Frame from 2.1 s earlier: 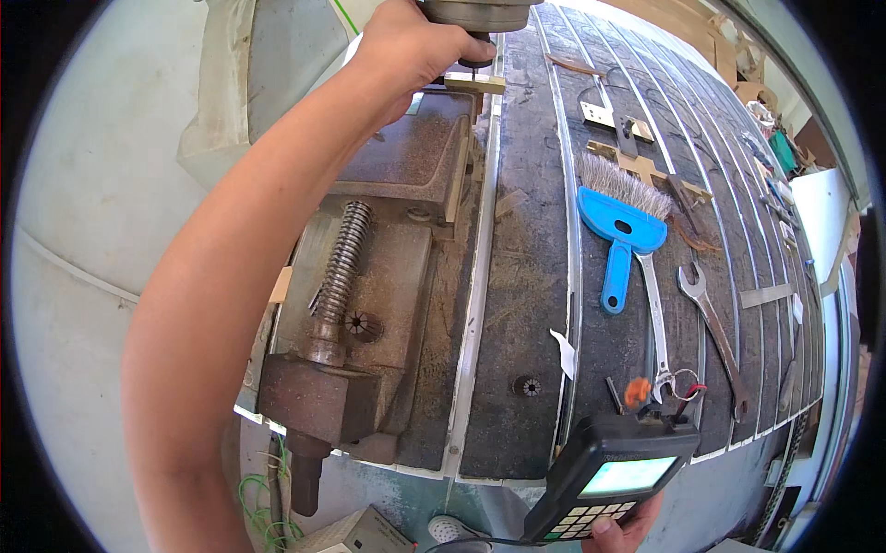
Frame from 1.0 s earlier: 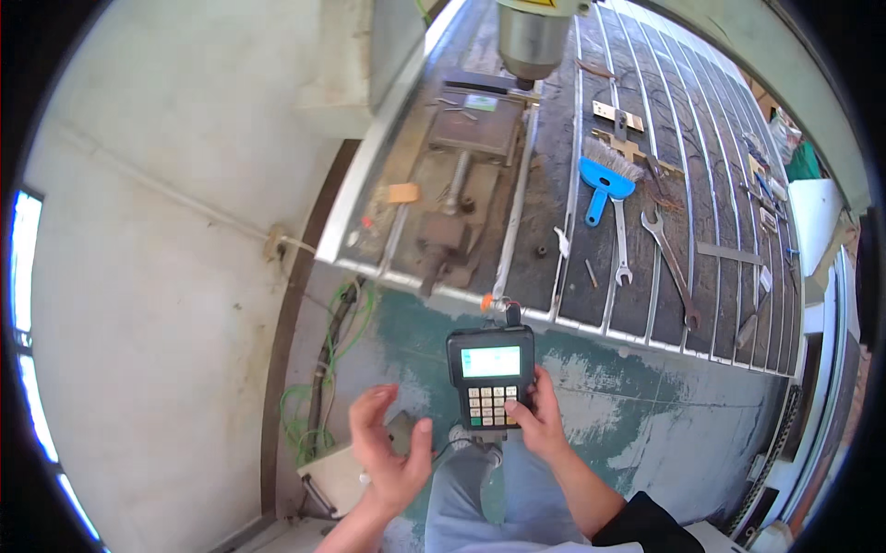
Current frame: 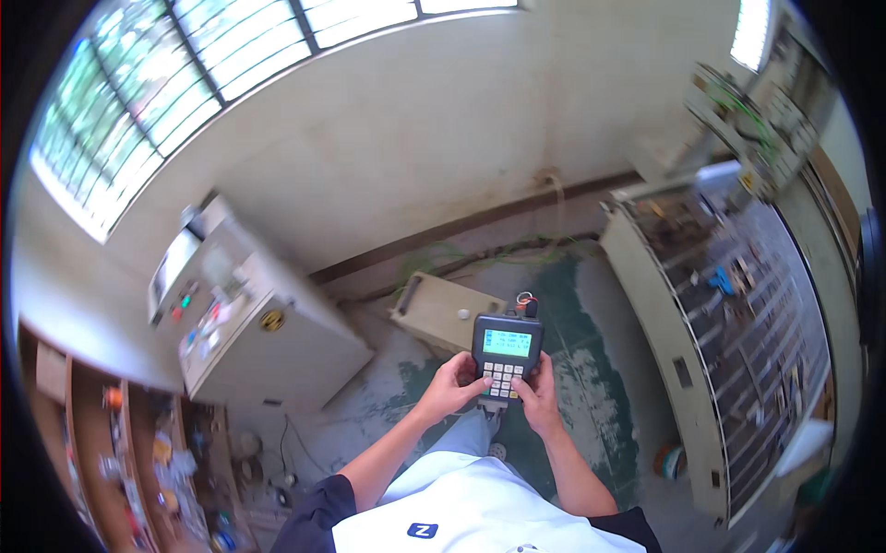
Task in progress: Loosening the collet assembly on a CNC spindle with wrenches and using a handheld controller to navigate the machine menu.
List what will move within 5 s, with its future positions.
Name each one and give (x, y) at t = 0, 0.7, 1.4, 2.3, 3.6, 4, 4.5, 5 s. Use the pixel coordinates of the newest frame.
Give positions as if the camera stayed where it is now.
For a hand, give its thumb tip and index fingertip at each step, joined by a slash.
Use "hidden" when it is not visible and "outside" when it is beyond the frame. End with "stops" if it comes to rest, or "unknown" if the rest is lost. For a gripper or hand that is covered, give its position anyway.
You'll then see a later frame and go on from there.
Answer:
black handheld CNC controller: (505, 359) (242, 286) (238, 273) (247, 278) (245, 278) (250, 279) (242, 279) (242, 276)
left hand: (490, 381)/(481, 367) (243, 302)/(229, 292) (239, 287)/(223, 280) (248, 302)/(230, 287) (240, 292)/(232, 285) (245, 299)/(231, 285) stops
right hand: (514, 380)/(526, 350) (260, 299)/(258, 263) (250, 283)/(248, 255) (258, 292)/(265, 274) (257, 292)/(264, 274) (277, 295)/(286, 282) (420, 393)/(431, 396) (427, 434)/(435, 435)

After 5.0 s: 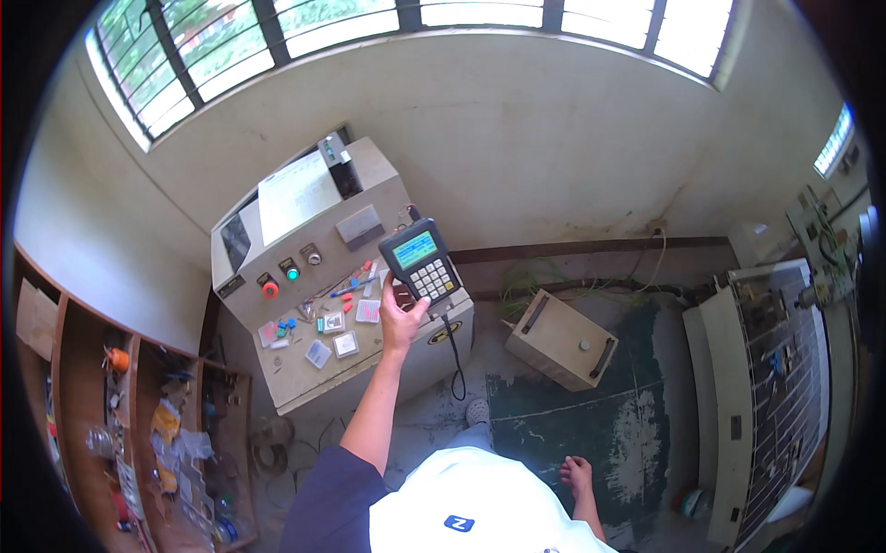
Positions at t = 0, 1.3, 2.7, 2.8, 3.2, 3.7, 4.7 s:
left hand: (425, 298)/(396, 269) (431, 272)/(408, 262) stops
right hand: (567, 459)/(569, 458) (522, 519)/(522, 520) (505, 523)/(504, 524) stops

